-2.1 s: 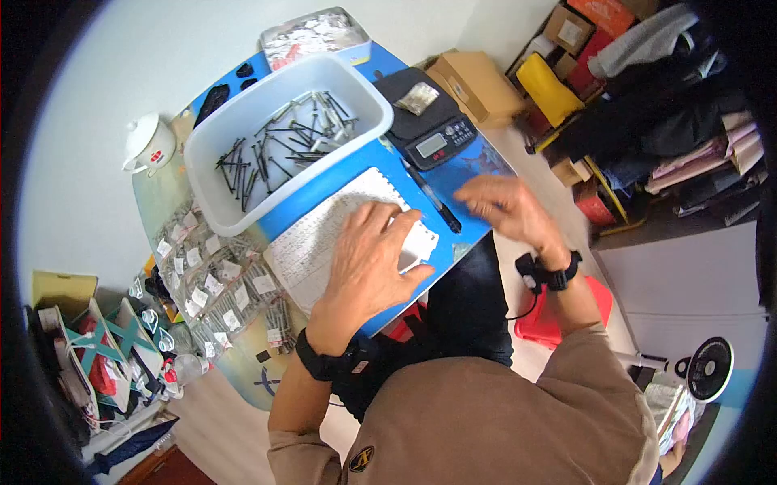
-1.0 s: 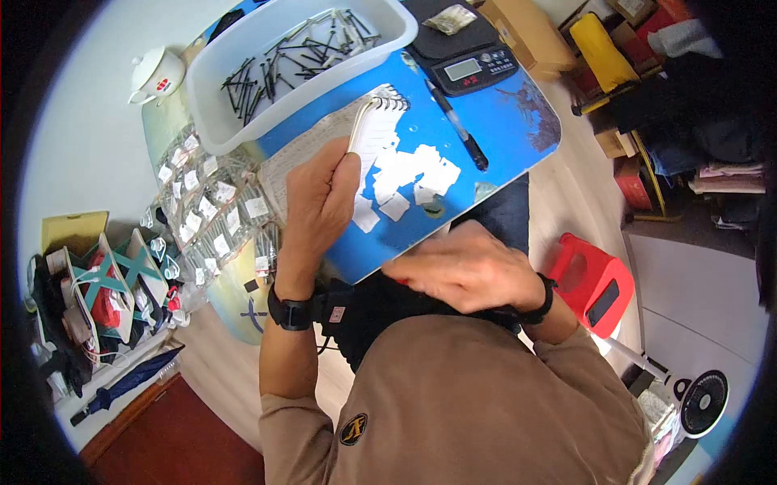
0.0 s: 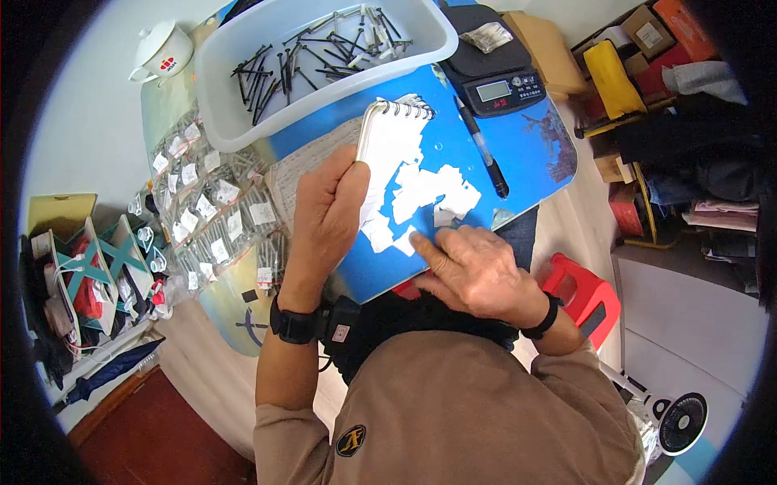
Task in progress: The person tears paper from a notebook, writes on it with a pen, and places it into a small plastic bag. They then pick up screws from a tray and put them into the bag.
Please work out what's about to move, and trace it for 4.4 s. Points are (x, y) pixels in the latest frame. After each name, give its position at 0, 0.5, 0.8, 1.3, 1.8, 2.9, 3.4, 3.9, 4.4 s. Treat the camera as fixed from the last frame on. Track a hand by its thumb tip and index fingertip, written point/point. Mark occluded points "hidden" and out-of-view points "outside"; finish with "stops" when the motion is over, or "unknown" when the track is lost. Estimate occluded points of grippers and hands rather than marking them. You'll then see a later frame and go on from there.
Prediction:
spiral notebook: (347, 158) (363, 167) (363, 169) (368, 184) stops
black pen: (481, 145) (481, 145) (481, 145) (481, 145) (486, 146) (493, 163) stops
small white paper label: (407, 241) (489, 254) (451, 214) (421, 196) (423, 204) (451, 208) (429, 219) (440, 230) (460, 229)
left hand: (357, 164)/(370, 172) (404, 197)/(403, 167) (414, 221)/(416, 190) (420, 247)/(411, 205) (418, 244)/(412, 202) (403, 214)/(403, 204) (420, 235)/(421, 222) (435, 233)/(423, 210) (454, 234)/(449, 221)
right hand: (426, 281)/(422, 234) (493, 255)/(487, 255) (460, 213)/(460, 202) (462, 207)/(445, 183) (516, 175)/(489, 149) (479, 221)/(472, 201) (441, 223)/(437, 216) (446, 232)/(452, 233) (471, 222)/(466, 233)

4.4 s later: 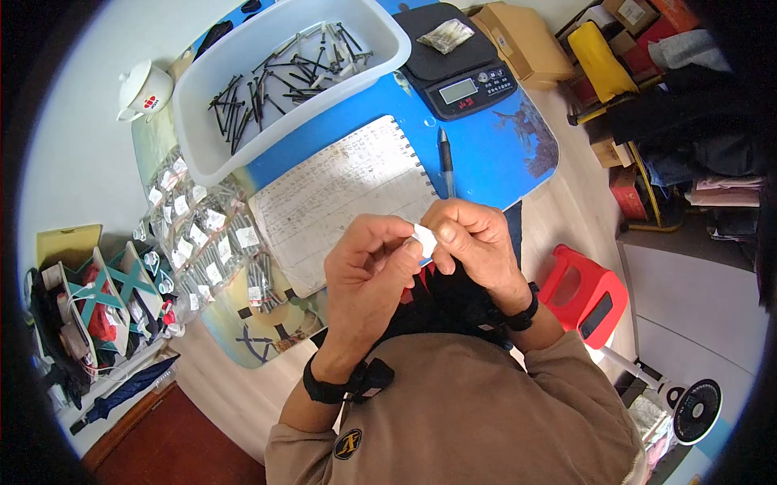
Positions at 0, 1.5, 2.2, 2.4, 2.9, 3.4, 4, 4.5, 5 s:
small white paper label: (424, 240) (421, 248) (408, 254) (407, 248) (404, 233) (418, 244) (404, 257) (397, 246) (390, 231)
small white paper scrap: hidden hidden (428, 181) (432, 170) (426, 167) (435, 165) (433, 166) (432, 168) (436, 153)
left hand: (415, 246)/(411, 233) (405, 243)/(415, 245) (391, 238)/(400, 252) (391, 227)/(400, 245) (399, 199)/(403, 222) (413, 208)/(420, 234) (393, 231)/(401, 251) (386, 217)/(394, 240) (375, 205)/(386, 226)
right hand: (431, 233)/(431, 243) (441, 247)/(433, 230) (439, 178)/(433, 170) (441, 166)/(440, 161) (435, 163)/(434, 152) (427, 236)/(429, 222) (432, 146)/(422, 127) (443, 174)/(427, 155) (445, 161)/(448, 151)

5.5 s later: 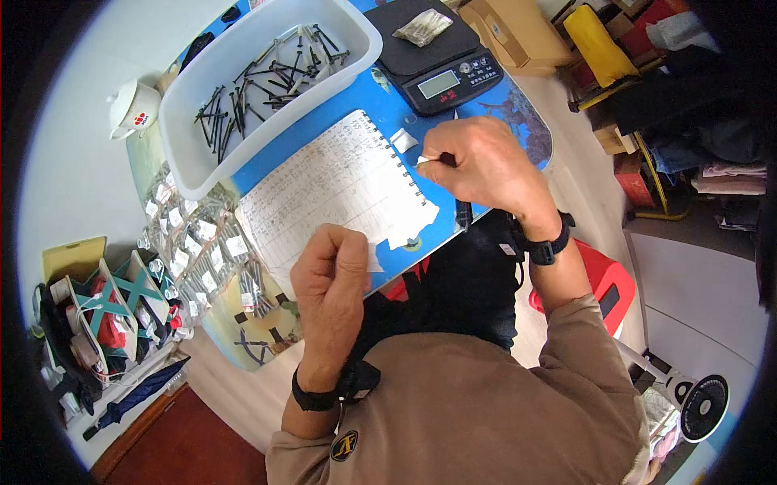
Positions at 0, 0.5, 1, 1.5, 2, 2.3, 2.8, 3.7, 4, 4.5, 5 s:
spiral notebook: (331, 198) (331, 198) (331, 198) (331, 198) (343, 199) (343, 205) (335, 205) (324, 213) stops
black pen: (463, 210) (463, 210) (463, 210) (463, 210) (463, 210) (463, 210) (463, 210) (463, 210) (463, 210) (442, 199) (422, 189)
small white paper label: (373, 258) (296, 242) (286, 241) (297, 244) (344, 157) (341, 152) (322, 145) (355, 216) (340, 215) (329, 219) (339, 206)
small white paper scrap: (422, 161) (411, 136) hidden hidden hidden hidden hidden hidden hidden hidden hidden
left hand: (353, 235)/(366, 256) (279, 227)/(295, 231) (263, 233)/(282, 236) (272, 233)/(284, 237) (335, 140)/(325, 146) (327, 132)/(323, 142) (305, 129)/(306, 148) (329, 203)/(348, 206) (311, 204)/(334, 201) (344, 260)/(332, 233) (371, 259)/(345, 217)
right hand: (432, 162)/(446, 160) (418, 138)/(410, 114) (416, 155)/(395, 136) (415, 152)/(406, 146) (426, 164)/(418, 151) (424, 163)/(417, 149) (418, 172)/(393, 155) (369, 222)/(367, 208) (354, 218)/(356, 218) (362, 184)/(366, 180) (439, 172)/(408, 161)

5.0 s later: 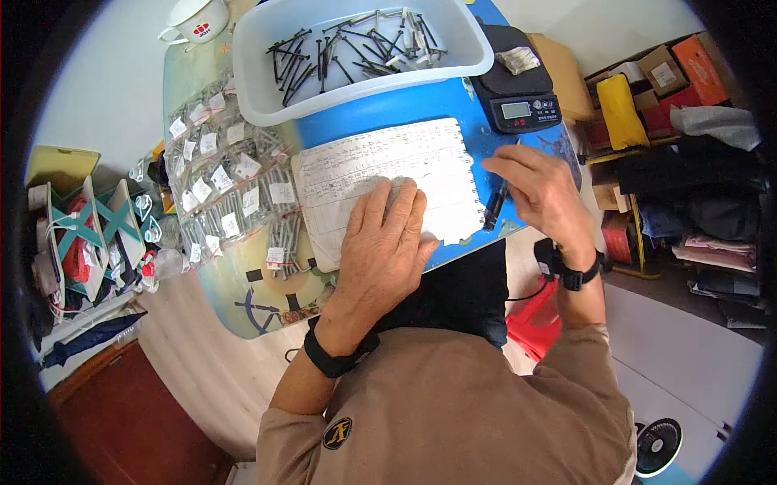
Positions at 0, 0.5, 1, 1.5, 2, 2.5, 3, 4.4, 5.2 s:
black pen: (500, 192) (511, 188) (517, 203) (513, 218) (509, 189) (477, 199) (483, 191) stops
right hand: (510, 182)/(492, 165) (528, 198)/(516, 180) (538, 206)/(517, 185) (541, 210)/(530, 197) (455, 201)/(478, 181) (436, 197)/(436, 184) (433, 187)/(439, 185) (435, 180)/(440, 180) (438, 183)/(444, 183)

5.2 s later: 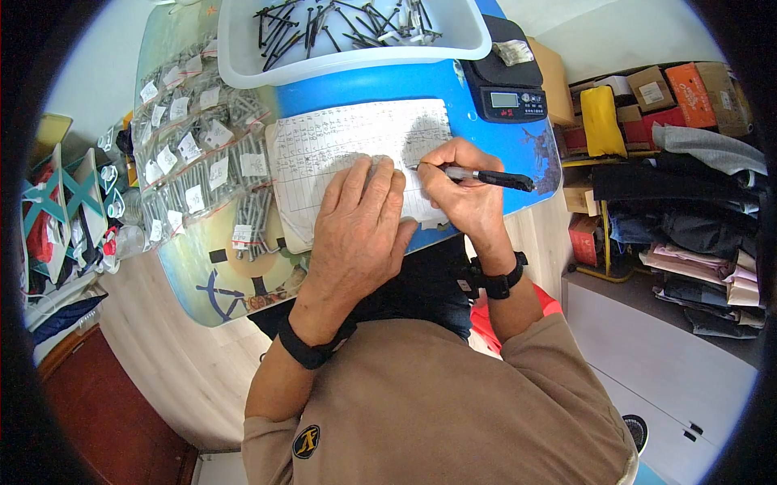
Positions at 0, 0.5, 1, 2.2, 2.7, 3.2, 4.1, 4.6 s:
black pen: (474, 175) (476, 174) (477, 171) (476, 169) (457, 150) (486, 144) stops
small white paper label: hidden hidden hidden (409, 166) (413, 166) (409, 166) (403, 171) (414, 215)
right hand: (422, 166)/(427, 166) (425, 164)/(430, 165) (425, 160)/(430, 163) (477, 159)/(462, 127) (482, 150)/(465, 111) (428, 173)/(425, 150) (421, 164)/(421, 156) (419, 211)/(427, 202)

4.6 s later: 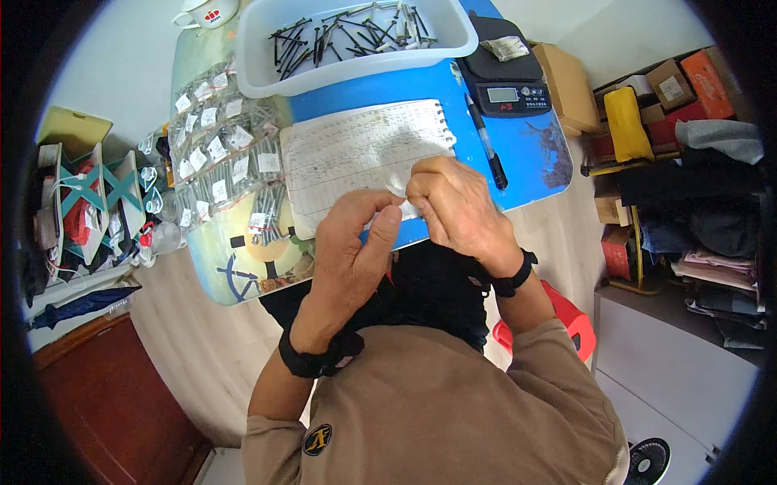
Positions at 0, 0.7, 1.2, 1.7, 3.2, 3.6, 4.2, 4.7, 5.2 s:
small white paper label: (402, 201) (381, 196) (387, 204) (392, 221) (400, 221) (396, 219) (405, 222) (411, 216) (407, 205)
small filled plastic bag: (505, 48) (505, 48) (505, 48) (492, 47) (409, 227) (403, 231) (409, 235) (413, 228) (411, 237)
left hand: (396, 213)/(394, 202) (376, 199)/(384, 203) (381, 206)/(388, 210) (382, 222)/(391, 225) (385, 233)/(400, 220) (380, 225)/(393, 216) (389, 229)/(402, 220) (395, 220)/(411, 206) (392, 212)/(407, 205)
right hand: (410, 200)/(413, 189) (467, 131)/(473, 111) (518, 116)/(520, 97) (504, 48)/(511, 45) (426, 223)/(425, 208) (420, 220)/(416, 202) (425, 221)/(426, 208) (427, 215)/(431, 206) (427, 258)/(423, 246)

